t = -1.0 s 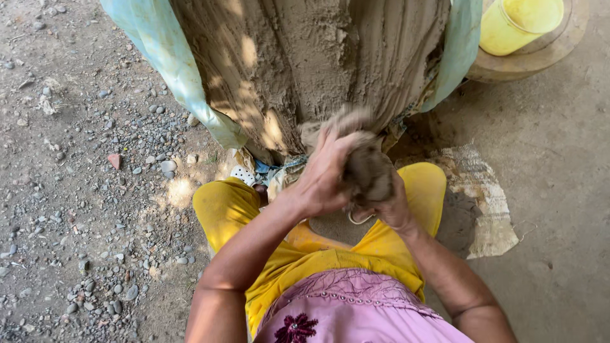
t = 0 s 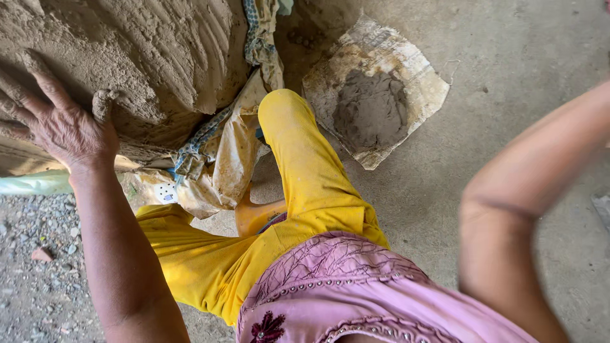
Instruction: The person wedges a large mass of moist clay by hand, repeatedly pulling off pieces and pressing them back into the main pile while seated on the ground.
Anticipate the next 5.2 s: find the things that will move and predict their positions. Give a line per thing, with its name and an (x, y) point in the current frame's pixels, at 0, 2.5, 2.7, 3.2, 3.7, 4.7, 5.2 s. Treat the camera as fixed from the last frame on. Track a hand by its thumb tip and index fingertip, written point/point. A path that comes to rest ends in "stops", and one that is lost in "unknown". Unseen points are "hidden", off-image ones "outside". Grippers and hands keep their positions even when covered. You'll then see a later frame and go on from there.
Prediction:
rough lump of moist brown clay: hidden outside (132, 27) (210, 129) (98, 142) (71, 12) outside
right hand: (401, 145)/(411, 111) (135, 7)/outside (177, 34)/outside (207, 133)/(209, 107) (157, 178)/(117, 139) (130, 45)/outside outside

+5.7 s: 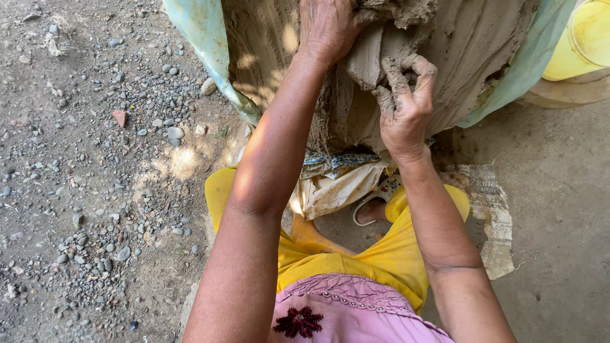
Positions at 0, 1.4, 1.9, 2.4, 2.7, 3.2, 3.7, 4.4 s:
rough lump of moist brown clay: (389, 29) (384, 43) (384, 43) (382, 41) (385, 40) (387, 43) (389, 35) (390, 38)
left hand: (360, 10)/outside (362, 14)/outside (366, 12)/outside (379, 16)/outside (376, 12)/outside (381, 15)/outside (380, 11)/outside (365, 10)/outside
right hand: (381, 89)/(386, 68) (588, 163)/(588, 152) (545, 158)/(577, 148) (521, 16)/(521, 14) (500, 36)/(511, 38) (468, 74)/(469, 91) (420, 161)/(417, 147) (494, 64)/(496, 68)

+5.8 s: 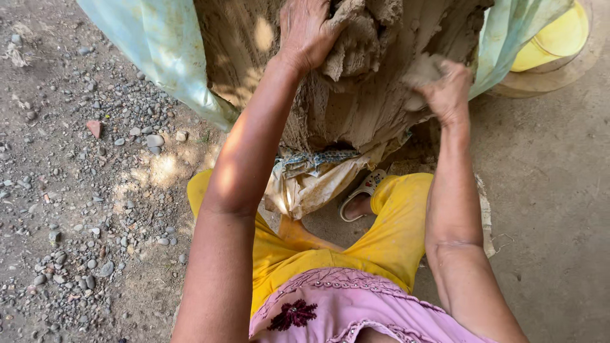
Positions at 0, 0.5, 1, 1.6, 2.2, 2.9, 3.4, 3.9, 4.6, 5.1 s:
rough lump of moist brown clay: (358, 36) (352, 27) (361, 23) (373, 28) (381, 50) (378, 58) (387, 49) (367, 79) (386, 48) (393, 36)
left hand: (348, 16)/outside (333, 2)/outside (351, 6)/outside (341, 21)/outside (342, 89)/(353, 8) (359, 83)/outside (353, 29)/(374, 6) (370, 86)/outside (361, 11)/(366, 0) outside/(370, 1)
right hand: (406, 78)/(425, 60) (460, 145)/(470, 119) (378, 102)/(404, 36) (395, 1)/outside (360, 89)/(397, 24) (366, 115)/(409, 52) (383, 51)/(403, 29) (363, 126)/(389, 68) (385, 32)/(401, 19) (407, 39)/(415, 39)

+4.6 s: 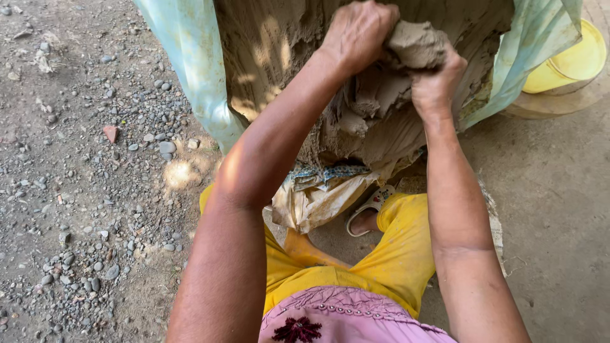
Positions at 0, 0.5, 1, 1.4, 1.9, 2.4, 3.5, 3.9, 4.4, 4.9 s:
rough lump of moist brown clay: (400, 65) (407, 54) (404, 46) (404, 49) (399, 50) (403, 61) (381, 106) (379, 117) (399, 71) (378, 101)
left hand: (377, 27)/(383, 18) (391, 18)/(386, 19) (382, 10)/(377, 20) (385, 15)/(382, 14) (379, 13)/(376, 11) (374, 21)/(380, 11) (388, 116)/(409, 42) (365, 137)/(405, 91) (389, 47)/(392, 30) (386, 101)/(399, 79)
right hand: (400, 50)/(417, 38) (421, 56)/(429, 57) (400, 78)/(416, 53) (396, 78)/(415, 62) (410, 70)/(423, 49) (498, 164)/(500, 155) (368, 166)/(394, 127) (365, 139)/(414, 100) (421, 66)/(431, 47) (380, 118)/(406, 85)

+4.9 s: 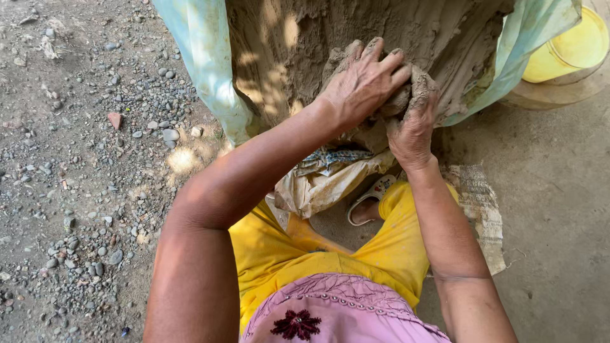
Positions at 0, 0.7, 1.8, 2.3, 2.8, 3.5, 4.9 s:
rough lump of moist brown clay: (383, 88) (384, 75) (377, 134) (375, 65) (375, 100) (380, 65) (372, 100)
left hand: (391, 88)/(405, 65) (359, 104)/(323, 61) (357, 121)/(351, 99) (388, 81)/(398, 15) (341, 110)/(359, 68) (364, 91)/(354, 16) (365, 137)/(356, 70)
right hand: (385, 104)/(412, 70) (428, 74)/(445, 51) (385, 169)/(409, 161) (395, 158)/(395, 153) (371, 147)/(410, 76) (383, 84)/(421, 29) (365, 144)/(412, 97)

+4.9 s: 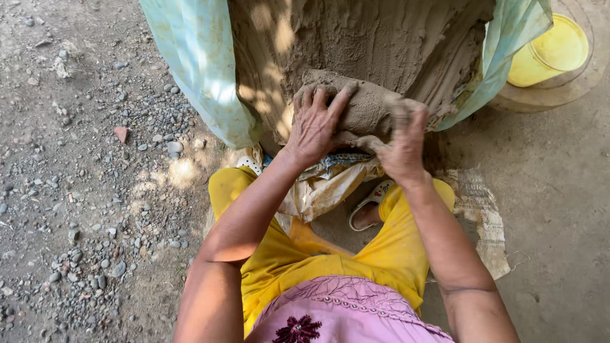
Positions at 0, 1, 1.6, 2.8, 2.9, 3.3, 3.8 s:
rough lump of moist brown clay: (360, 107) (365, 103) (375, 81) (372, 84) (374, 80) (359, 82) (361, 79)
left hand: (356, 141)/(344, 79) (365, 123)/(359, 42) (355, 57)/(376, 38) (352, 63)/(372, 48) (352, 51)/(375, 34) (365, 127)/(374, 101) (342, 101)/(329, 72)
right hand: (357, 148)/(396, 101) (358, 139)/(389, 101) (389, 83)/(395, 55) (396, 80)/(390, 58) (396, 71)/(390, 43) (397, 63)/(393, 47) (398, 76)/(395, 47)

